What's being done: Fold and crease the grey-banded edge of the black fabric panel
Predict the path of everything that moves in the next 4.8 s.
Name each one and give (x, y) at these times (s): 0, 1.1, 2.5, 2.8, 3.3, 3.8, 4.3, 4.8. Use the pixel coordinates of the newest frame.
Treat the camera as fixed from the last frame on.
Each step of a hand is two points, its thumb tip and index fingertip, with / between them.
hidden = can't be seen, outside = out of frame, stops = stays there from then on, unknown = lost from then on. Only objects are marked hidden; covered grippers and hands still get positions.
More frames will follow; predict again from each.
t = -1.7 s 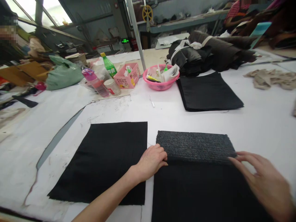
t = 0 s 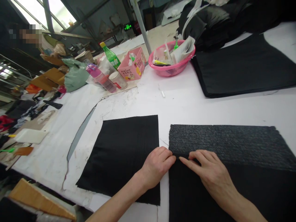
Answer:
black fabric panel with grey-banded edge: (231, 182) (231, 184) (238, 189) (238, 191) (238, 191) (239, 192) (237, 194) (237, 195)
left hand: (174, 160)/(175, 160) (171, 162)/(174, 158) (179, 169)/(186, 160) (180, 168)/(190, 159) (187, 169)/(197, 159) (193, 171)/(203, 161) (198, 171)/(211, 162) (206, 172)/(219, 164)
right hand: (193, 163)/(181, 158) (193, 160)/(180, 157) (203, 164)/(192, 160) (212, 164)/(201, 161) (212, 166)/(203, 163) (228, 168)/(215, 164) (236, 169)/(221, 164) (246, 172)/(229, 166)

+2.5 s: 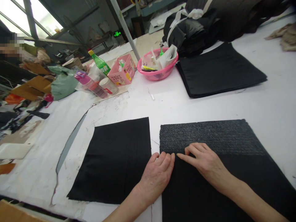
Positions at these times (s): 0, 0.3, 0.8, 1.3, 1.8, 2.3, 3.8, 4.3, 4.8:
black fabric panel with grey-banded edge: (217, 176) (218, 178) (218, 177) (220, 178) (219, 180) (220, 181) (226, 186) stops
left hand: (169, 165)/(175, 156) (170, 165)/(179, 155) (176, 165)/(184, 155) (181, 165)/(189, 155) (186, 165)/(196, 155) (192, 165)/(203, 156) (210, 166)/(222, 158) (219, 167)/(232, 159) (228, 167)/(242, 159)
right hand: (189, 157)/(180, 156) (196, 157)/(188, 156) (196, 158)/(189, 157) (209, 159)/(199, 157) (215, 159)/(204, 156) (223, 160)/(210, 157) (244, 163)/(228, 157) (260, 163)/(242, 158) (274, 165)/(253, 159)

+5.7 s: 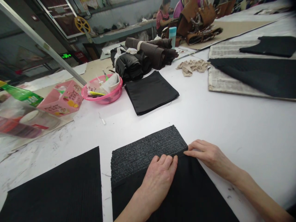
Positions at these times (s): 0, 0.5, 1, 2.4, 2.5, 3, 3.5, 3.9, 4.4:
left hand: (171, 169)/(177, 156) (174, 167)/(181, 155) (177, 166)/(184, 154) (180, 166)/(185, 156) (181, 167)/(185, 157) (181, 168)/(185, 158) (179, 166)/(182, 157) (180, 166)/(184, 157) (180, 166)/(186, 154)
right hand: (193, 153)/(186, 154) (193, 153)/(185, 154) (199, 150)/(192, 147) (195, 153)/(187, 151) (193, 153)/(185, 152) (190, 152)/(186, 152) (192, 153)/(185, 154) (193, 153)/(186, 154) (195, 152)/(189, 150)

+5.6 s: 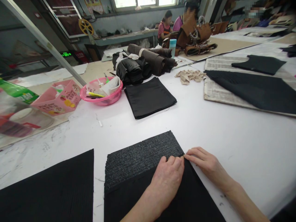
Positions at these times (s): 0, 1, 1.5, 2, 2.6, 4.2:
black fabric panel with grey-banded edge: (154, 191) (154, 193) (155, 200) (155, 208) (153, 201) hidden
left hand: (179, 169)/(183, 160) (176, 173)/(180, 161) (150, 196)/(157, 187) (142, 201)/(150, 192) (167, 179)/(165, 175) unknown
right hand: (192, 160)/(184, 157) (196, 164)/(185, 156) (186, 161)/(183, 158) (179, 164)/(182, 166) (176, 175)/(175, 168) unknown

